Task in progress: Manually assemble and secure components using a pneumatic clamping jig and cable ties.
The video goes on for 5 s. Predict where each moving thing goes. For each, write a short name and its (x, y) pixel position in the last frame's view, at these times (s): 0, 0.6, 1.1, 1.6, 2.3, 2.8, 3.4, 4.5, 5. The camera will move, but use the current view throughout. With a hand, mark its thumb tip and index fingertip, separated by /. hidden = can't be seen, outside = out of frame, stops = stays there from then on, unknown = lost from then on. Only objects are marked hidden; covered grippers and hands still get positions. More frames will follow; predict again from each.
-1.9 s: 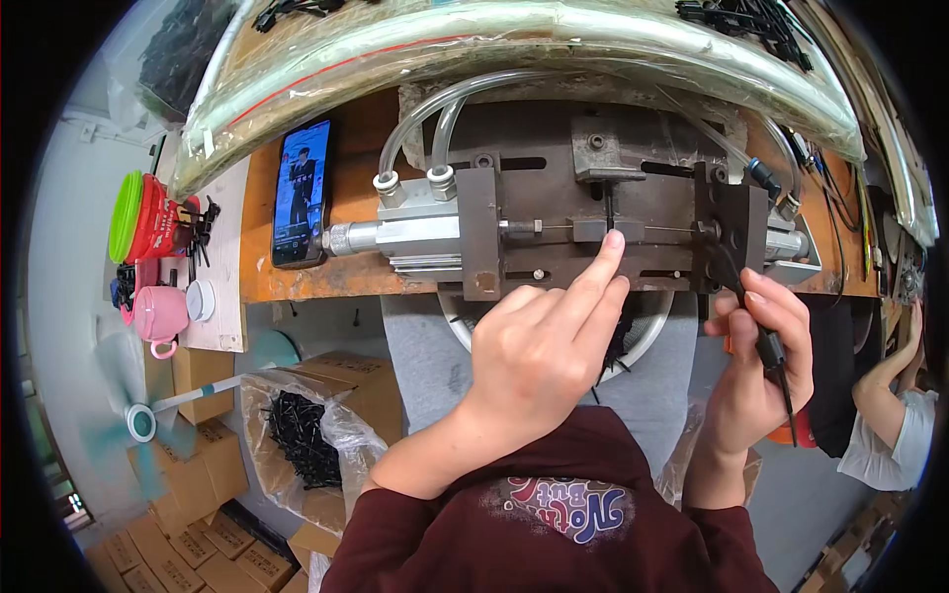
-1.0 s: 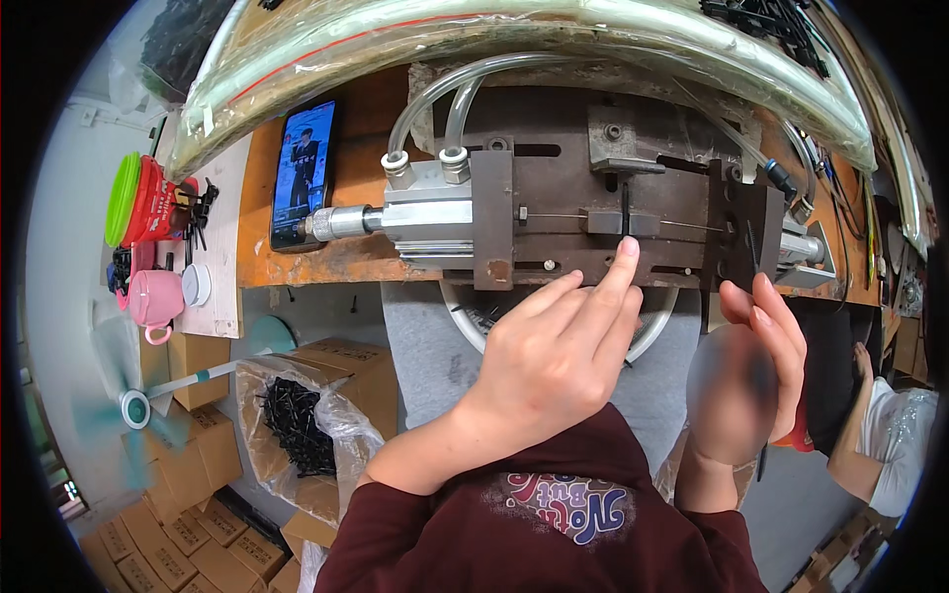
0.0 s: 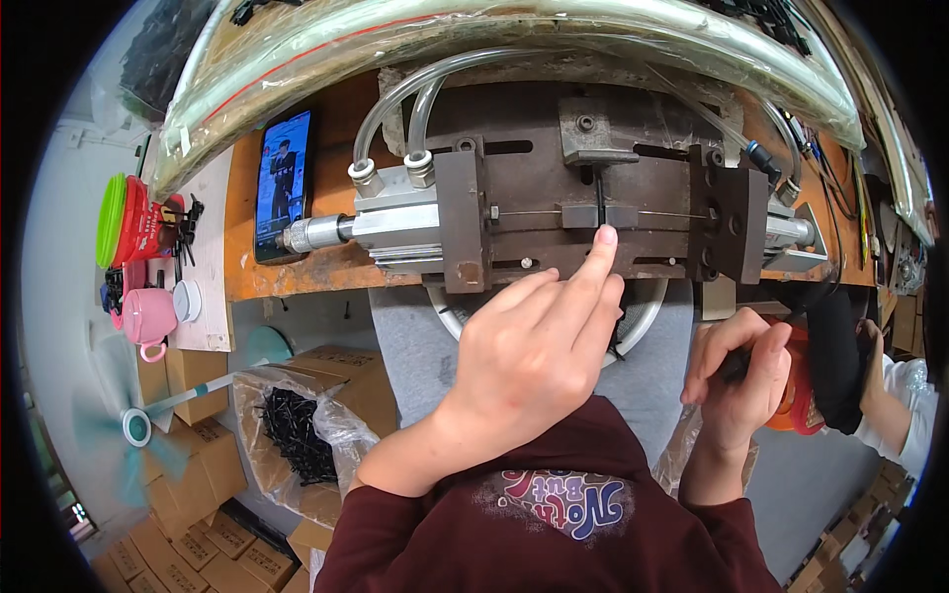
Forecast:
pile of black plastic stems: (749, 21) (749, 21) (749, 21) (749, 21) outside outside outside outside hidden
black plastic stem with cap: hidden (678, 300) (598, 201) (600, 203) hidden hidden hidden hidden hidden
left hand: (599, 312)/(604, 281) (633, 400)/(680, 368) (599, 310)/(608, 276) (604, 313)/(611, 287) (567, 396)/(573, 378) (566, 391)/(579, 336) (551, 386)/(560, 348) (537, 386)/(540, 361) (526, 370)/(533, 363)
right hand: (785, 338)/(699, 359) (703, 310)/(618, 270) (716, 337)/(709, 302) unknown

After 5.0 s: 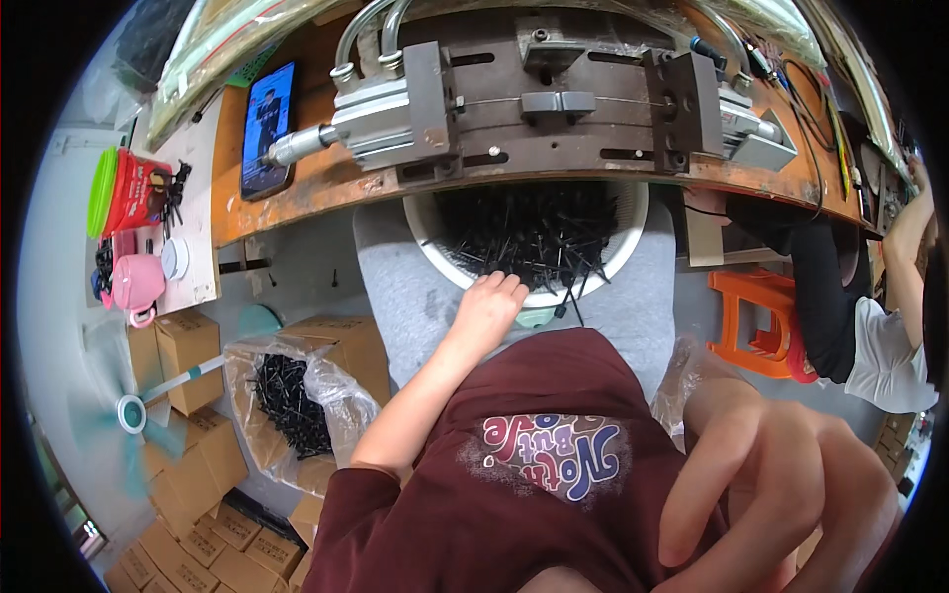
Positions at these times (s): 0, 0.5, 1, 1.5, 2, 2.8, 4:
left hand: (511, 306)/(517, 298) (557, 292)/(583, 267) (558, 264)/(578, 245) (554, 249)/(568, 217) (558, 280)/(563, 271) (563, 295)/(584, 273) (554, 307)/(580, 284)
right hand: (776, 574)/(780, 525) (784, 588)/(762, 546) (809, 558)/(772, 527) (807, 546)/(747, 529) (820, 528)/(728, 542) (703, 401)/(554, 550) outside

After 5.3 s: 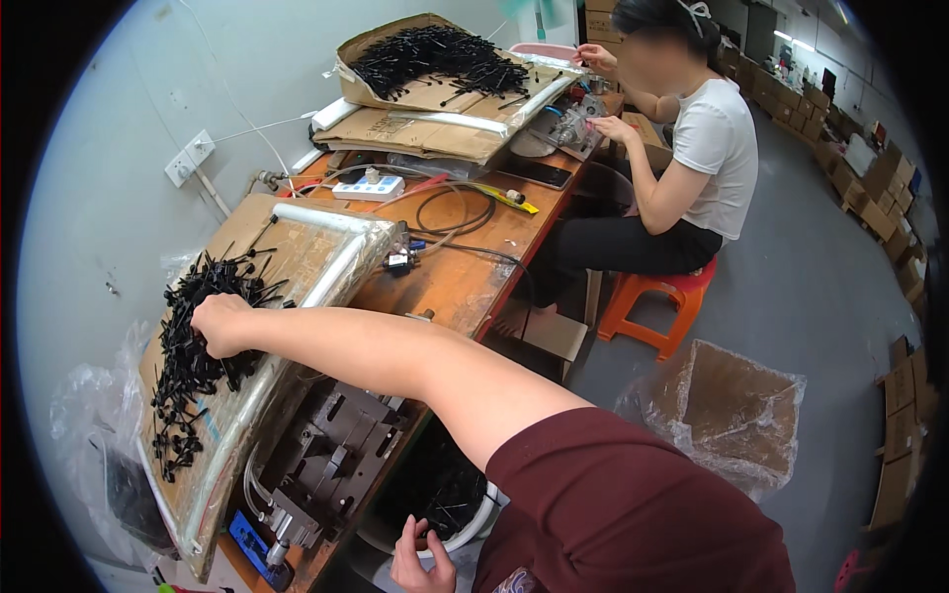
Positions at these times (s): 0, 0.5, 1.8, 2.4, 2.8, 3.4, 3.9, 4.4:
bunch of black plastic stems: hidden hidden (360, 383) (372, 400) (371, 432) (377, 397) (384, 423) (387, 393)
left hand: (427, 535)/(408, 517) (415, 538)/(380, 522) (386, 499)/(364, 485) (387, 490)/(369, 478) (416, 510)/(395, 494) (388, 488)/(370, 476) (391, 490)/(364, 470) (410, 525)/(379, 504)
right hand: (217, 346)/(202, 340) (216, 333)/(208, 324) (354, 388)/(348, 386) (363, 386)/(370, 401) (360, 425)/(367, 426) (374, 394)/(373, 393) (379, 423)/(385, 418) (382, 399)/(380, 395)

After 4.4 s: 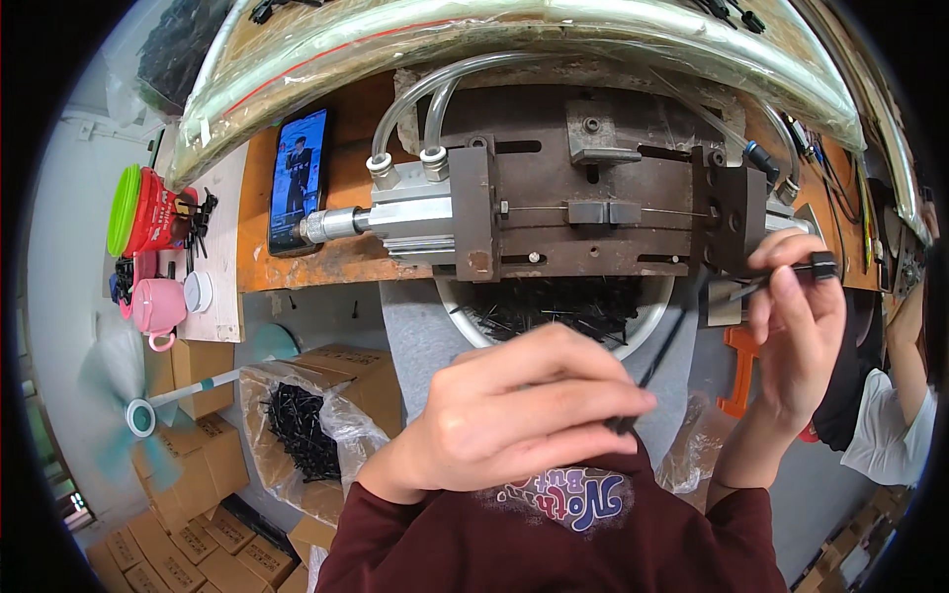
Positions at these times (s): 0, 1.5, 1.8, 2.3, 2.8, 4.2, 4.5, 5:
black plastic stem with cap: hidden (780, 263) (685, 282) (605, 214) (609, 227) hidden hidden hidden
bunch of black plastic stems: hidden hidden hidden hidden hidden hidden (757, 139) (798, 271)
left hand: (620, 424)/(641, 377) (597, 305)/(610, 269) (592, 312)/(607, 277) (564, 404)/(572, 383) (586, 392)/(594, 357) (601, 356)/(618, 313) (609, 280)/(616, 174) (598, 334)/(611, 290)
right hand: (775, 270)/(767, 254) (767, 337)/(806, 252) (669, 332)/(688, 298) (616, 304)/(615, 280) (683, 239)/(703, 185) unknown

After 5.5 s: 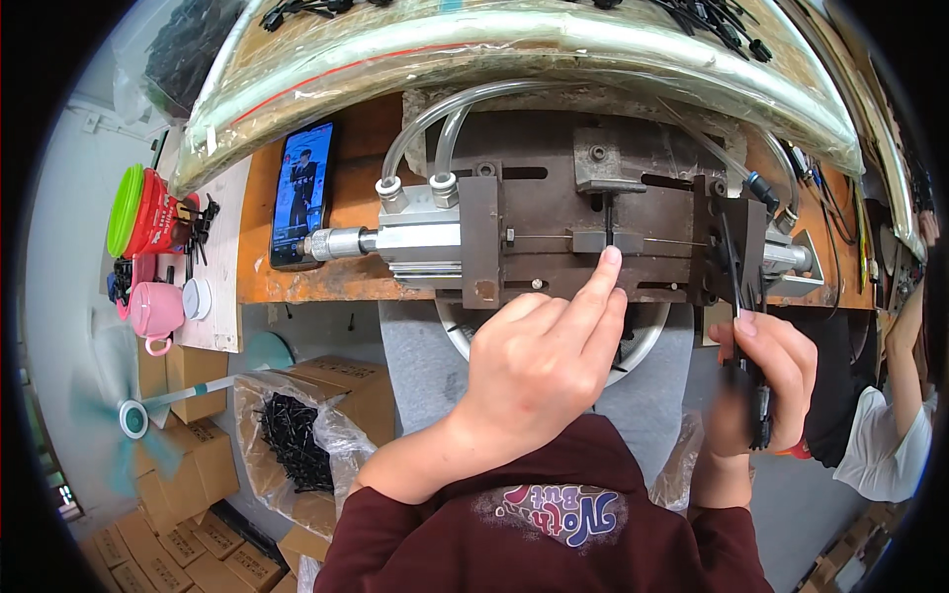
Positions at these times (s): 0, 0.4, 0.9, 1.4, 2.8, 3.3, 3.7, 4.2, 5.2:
bunch of black plastic stems: (746, 348) (684, 354) (752, 334) (728, 329) (734, 356) hidden hidden hidden hidden
black plastic stem with cap: (609, 230) (607, 261) hidden hidden hidden hidden hidden hidden hidden
black plastic stem with cap: hidden hidden (609, 227) (606, 262) hidden hidden hidden hidden hidden
black plastic stem with cap: hidden hidden hidden hidden (631, 272) (609, 227) (605, 239) hidden hidden
black plastic stem with cap: hidden hidden hidden hidden hidden (761, 363) (672, 298) (593, 226) hidden
left hand: (600, 328)/(609, 298) (640, 401)/(661, 356) (594, 332)/(609, 298) (625, 441)/(650, 411) (591, 364)/(624, 329) (585, 332)/(607, 300) (576, 351)/(600, 320) (543, 421)/(552, 406) (554, 418)/(604, 385)
right hand: (718, 352)/(735, 325) (667, 364)/(672, 343) (743, 337)/(763, 325) (746, 312)/(723, 299) (710, 331)/(715, 286) (717, 433)/(788, 293) (645, 353)/(664, 328) (601, 340)/(603, 315) (743, 18)/(761, 9)

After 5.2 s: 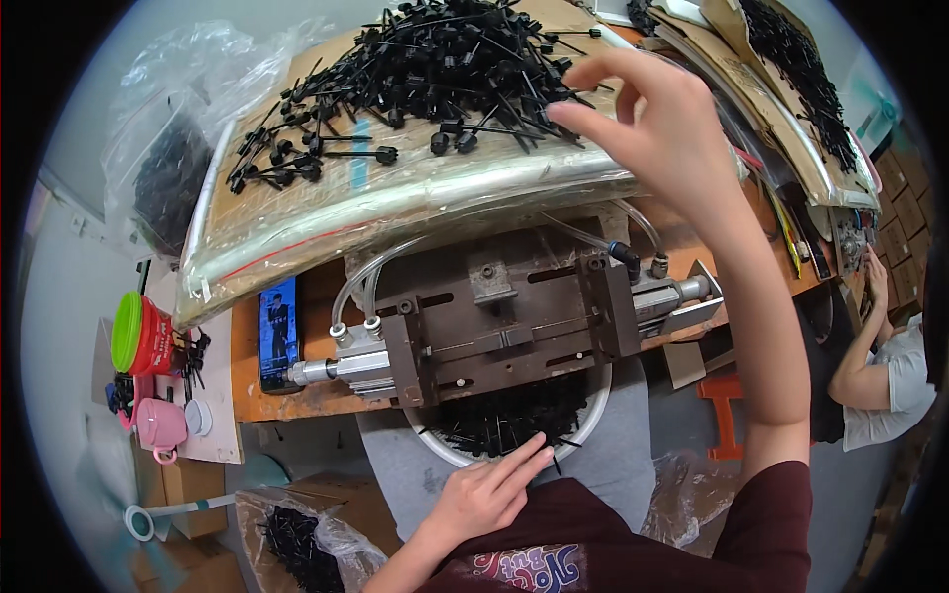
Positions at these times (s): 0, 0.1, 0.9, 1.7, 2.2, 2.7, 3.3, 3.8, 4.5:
bunch of black plastic stems: hidden hidden (546, 128) (641, 196) (609, 415) (644, 394) (632, 438) (535, 441) (613, 431)
black plastic stem with cap: hidden hidden hidden hidden (500, 375) (509, 330) (498, 331) hidden hidden
left hand: (517, 487)/(547, 449) (518, 491)/(552, 453) (532, 491)/(566, 456) (487, 439)/(478, 392) (541, 441)/(524, 394) (529, 406)/(523, 382) (519, 405)/(511, 380) (513, 468)/(481, 429) (495, 424)/(496, 400)
right hand: (563, 117)/(583, 94) (528, 117)/(547, 89) (573, 139)/(539, 109) (565, 188)/(561, 136) (564, 412)/(574, 390) (602, 394)/(622, 374) (568, 420)/(599, 398) (540, 451)/(540, 421) (563, 418)/(579, 393)

